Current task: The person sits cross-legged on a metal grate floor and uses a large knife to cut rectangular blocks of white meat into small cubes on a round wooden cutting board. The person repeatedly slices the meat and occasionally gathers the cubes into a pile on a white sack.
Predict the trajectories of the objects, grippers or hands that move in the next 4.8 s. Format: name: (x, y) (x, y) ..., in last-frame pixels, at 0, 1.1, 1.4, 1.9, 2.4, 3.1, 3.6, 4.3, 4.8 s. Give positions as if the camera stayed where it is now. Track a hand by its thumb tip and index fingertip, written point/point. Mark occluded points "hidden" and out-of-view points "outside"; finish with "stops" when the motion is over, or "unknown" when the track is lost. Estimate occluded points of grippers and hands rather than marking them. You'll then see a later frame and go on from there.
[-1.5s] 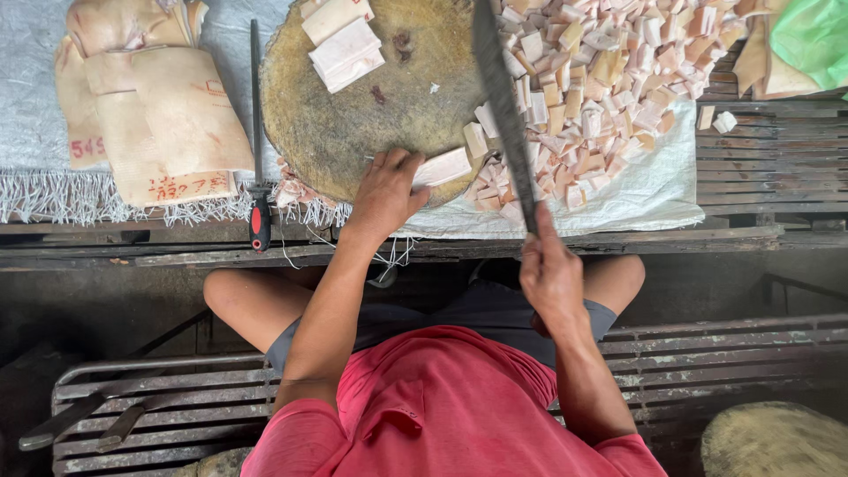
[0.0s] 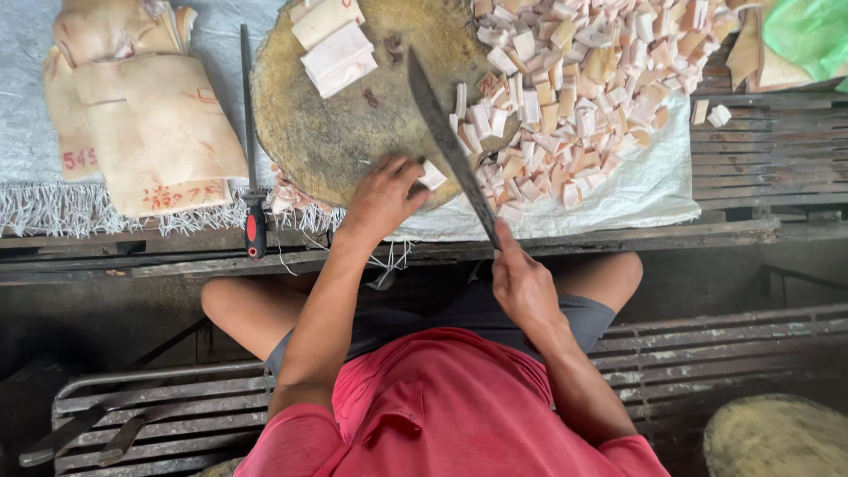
large knife: (464, 172) (478, 151) (491, 152) (576, 135) (547, 131) (440, 179) (429, 201) (481, 153) (452, 172)
white rectangular pork piece: (335, 52) (353, 64) (412, 130) (427, 165) (426, 167) (424, 175) hidden hidden hidden
white rectangular pork piece: (346, 74) (346, 74) (346, 74) (346, 74) (346, 74) (346, 74) (346, 74) (418, 173) (416, 180)
left hand: (428, 195)/(420, 172) (343, 86)/(336, 67) (393, 149)/(385, 134) (414, 193)/(403, 159) (417, 187)/(409, 160) (422, 194)/(409, 177) (345, 102)/(319, 74) (422, 199)/(413, 159) (396, 203)/(404, 184)
right hand: (502, 261)/(504, 219) (507, 233)/(513, 196) (509, 236)/(521, 198) (545, 242)/(577, 215) (539, 247)/(562, 213) (488, 269)/(481, 229) (485, 277)/(480, 239) (511, 237)/(516, 198) (491, 261)/(490, 220)

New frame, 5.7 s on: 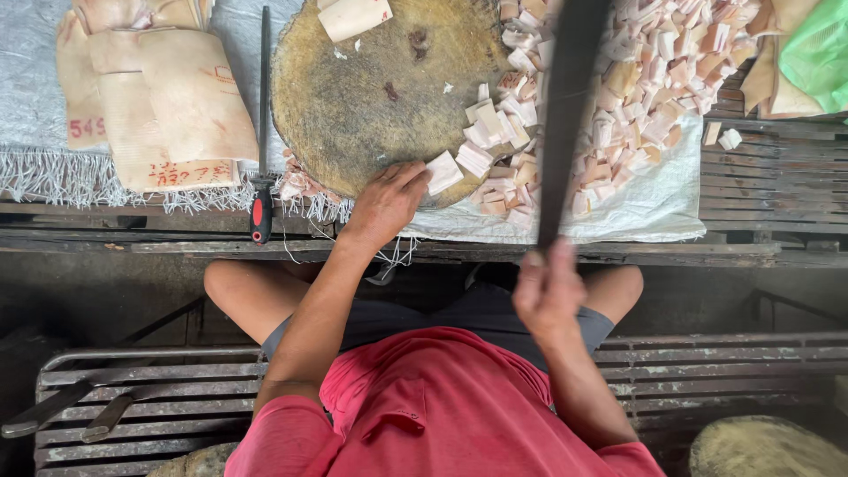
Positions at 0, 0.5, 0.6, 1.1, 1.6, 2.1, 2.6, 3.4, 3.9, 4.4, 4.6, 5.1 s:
large knife: (562, 139) (514, 147) (454, 177) (448, 196) (487, 136) (494, 152) (521, 135) (489, 157) (481, 153) (459, 167) (455, 178) (559, 94)
small red-marked pork skin piece: (354, 16) (354, 16) (354, 16) (354, 16) (369, 3) (443, 163) (437, 171) (437, 175) (428, 181) (422, 177) hidden hidden
left hand: (419, 191)/(424, 174) (424, 189)/(425, 174) (418, 191)/(428, 177) (341, 75)/(328, 32) (360, 42)/(350, 10) (422, 180)/(435, 164) (413, 199)/(413, 173) (428, 192)/(421, 168) (427, 195)/(417, 171) (416, 212)/(421, 186) (393, 181)/(395, 159) (354, 12)/outside
right hand: (530, 262)/(556, 231) (516, 265)/(533, 231) (491, 270)/(491, 231) (501, 275)/(502, 239) (518, 222)/(522, 184) (513, 236)/(525, 198) (524, 254)/(544, 223) (519, 261)/(530, 222) (519, 264)/(528, 221) (502, 263)/(505, 222) (501, 274)/(502, 235) (573, 186)/(584, 150)

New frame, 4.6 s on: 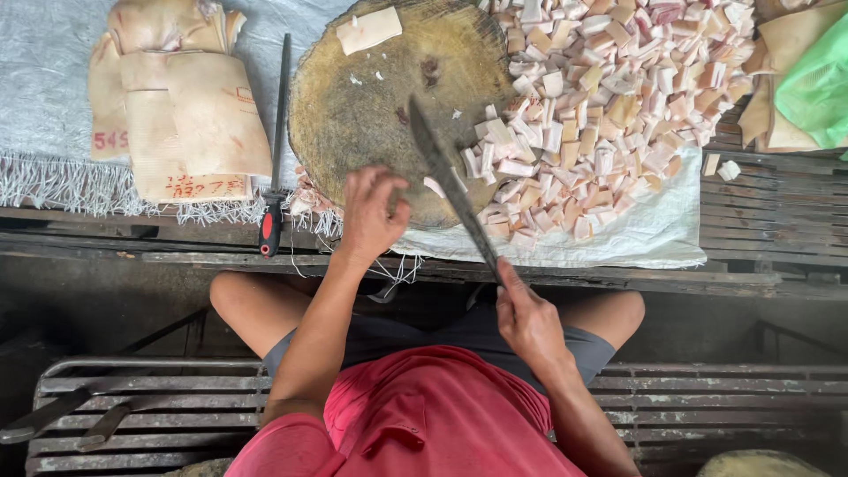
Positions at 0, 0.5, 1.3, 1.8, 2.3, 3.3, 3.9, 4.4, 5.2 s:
large knife: (458, 201) (559, 124) (494, 184) (471, 185) (462, 187) (470, 197) (487, 166) (276, 142) (418, 131)
small pale pork skin piece: (368, 30) (377, 14) (463, 179) (448, 186) (442, 186) hidden hidden hidden hidden
large pork skin slab: (215, 114) (215, 114) (215, 114) (215, 114) (215, 114) (215, 114) (215, 114) (215, 114) (328, 83)
left hand: (399, 203)/(402, 183) (367, 46)/outside (442, 210)/(444, 180) (418, 213)/(428, 190) (418, 216)/(428, 194) (442, 210)/(443, 184) (451, 186)/(454, 141) (217, 156)/(157, 136) (326, 151)/(330, 128)
right hand: (502, 295)/(503, 257) (573, 211)/(583, 177) (513, 266)/(525, 230) (502, 270)/(507, 233) (496, 278)/(499, 237) (513, 278)/(514, 241) (501, 240)/(511, 200) (324, 206)/(316, 165) (439, 225)/(450, 174)

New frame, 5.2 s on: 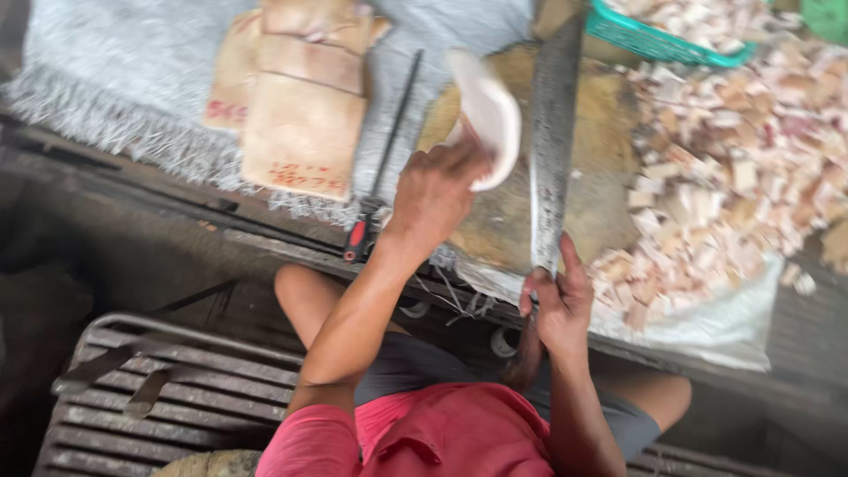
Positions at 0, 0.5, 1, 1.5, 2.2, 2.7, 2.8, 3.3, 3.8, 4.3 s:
large knife: (549, 186) (617, 260) (579, 238) (658, 240) (606, 242) (625, 230) (798, 295) (588, 246) (555, 228) (550, 236)
large pork skin slab: (485, 119) (521, 221) (526, 224) (528, 224) (518, 225) (522, 227) (523, 225) (512, 229) (513, 221) (516, 228)
left hand: (466, 184)/(480, 166) (503, 261)/(496, 221) (506, 233)/(475, 207) (505, 231)/(485, 218) (502, 230)/(490, 222) (506, 229)/(493, 219) (506, 230)/(492, 218) (506, 230)/(493, 217) (509, 228)/(491, 220) (517, 224)/(507, 216)
right hand: (541, 280)/(568, 236) (601, 355)/(629, 327) (576, 335)/(598, 302) (639, 352)/(676, 323) (596, 337)/(621, 306) (616, 346)/(647, 313) (686, 380)/(756, 375) (585, 331)/(605, 300) (567, 324)/(583, 286) (561, 336)/(576, 297)

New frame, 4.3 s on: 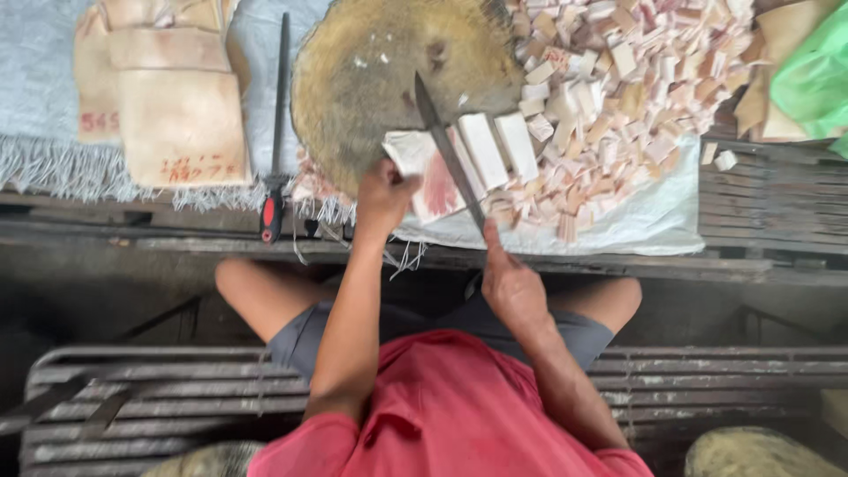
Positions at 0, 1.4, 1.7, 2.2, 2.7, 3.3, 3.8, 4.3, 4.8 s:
large knife: (456, 170) (612, 145) (441, 172) (446, 174) (428, 155) (552, 176) (554, 172) (562, 175) (517, 172)
large pork skin slab: (424, 171) (426, 162) (416, 168) (433, 164) (390, 172) hidden hidden hidden hidden
white pork strip: (517, 147) (517, 147) (517, 147) (517, 147) (517, 147) (517, 147) (530, 159) (475, 153) (420, 114)
white pork strip: (482, 150) (482, 150) (482, 150) (482, 150) (482, 150) (482, 150) (516, 156) (485, 161) (431, 131)
pink-streaked pork strip: (465, 162) (465, 162) (465, 162) (465, 162) (465, 162) (465, 162) (512, 151) (477, 130) (448, 111)
tan pork skin strip: hidden hidden hidden (453, 176) (453, 176) (453, 176) (453, 176) (442, 60) (370, 32)
left hand: (421, 166)/(412, 161) (391, 182)/(365, 173) (426, 178)/(391, 156) (433, 184)/(423, 169) (399, 170)/(382, 164) (438, 187)/(524, 128) (454, 185)/(533, 136) (445, 176)/(483, 144) (400, 140)/(426, 111)
right hand: (493, 264)/(494, 222) (503, 250)/(510, 211) (476, 254)/(481, 212) (476, 253)/(481, 211) (465, 228)/(467, 187) (534, 247)/(561, 214) (536, 244)/(564, 214) (540, 247)/(569, 217) (514, 246)/(536, 211)

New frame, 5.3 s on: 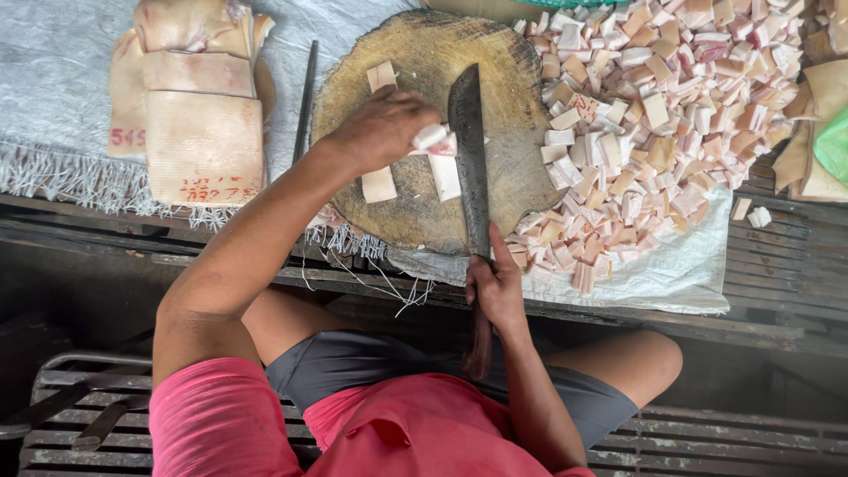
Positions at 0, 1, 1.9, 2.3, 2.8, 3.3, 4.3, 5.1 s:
large knife: (474, 199) (529, 237) (520, 208) (595, 198) (543, 193) (507, 210) (497, 254) (535, 214)
white pork strip: (429, 136) (487, 199) (485, 221) (489, 215) (485, 216) (484, 213) hidden hidden
white pork strip: (445, 175) (445, 175) (445, 175) (445, 175) (445, 175) (445, 175) (447, 175) (479, 218)
left hand: (417, 145)/(434, 133) (471, 230)/(473, 198) (454, 242)/(454, 216) (458, 238)/(458, 214) (463, 237)/(463, 213) (468, 233)/(468, 211) (447, 197)/(431, 166) (456, 234)/(462, 208)
right hand: (479, 265)/(494, 223) (526, 304)/(548, 266) (538, 307)/(551, 268) (557, 305)/(586, 277) (548, 307)/(568, 275) (529, 310)/(544, 272) (523, 344)/(533, 303) (546, 302)/(560, 266)

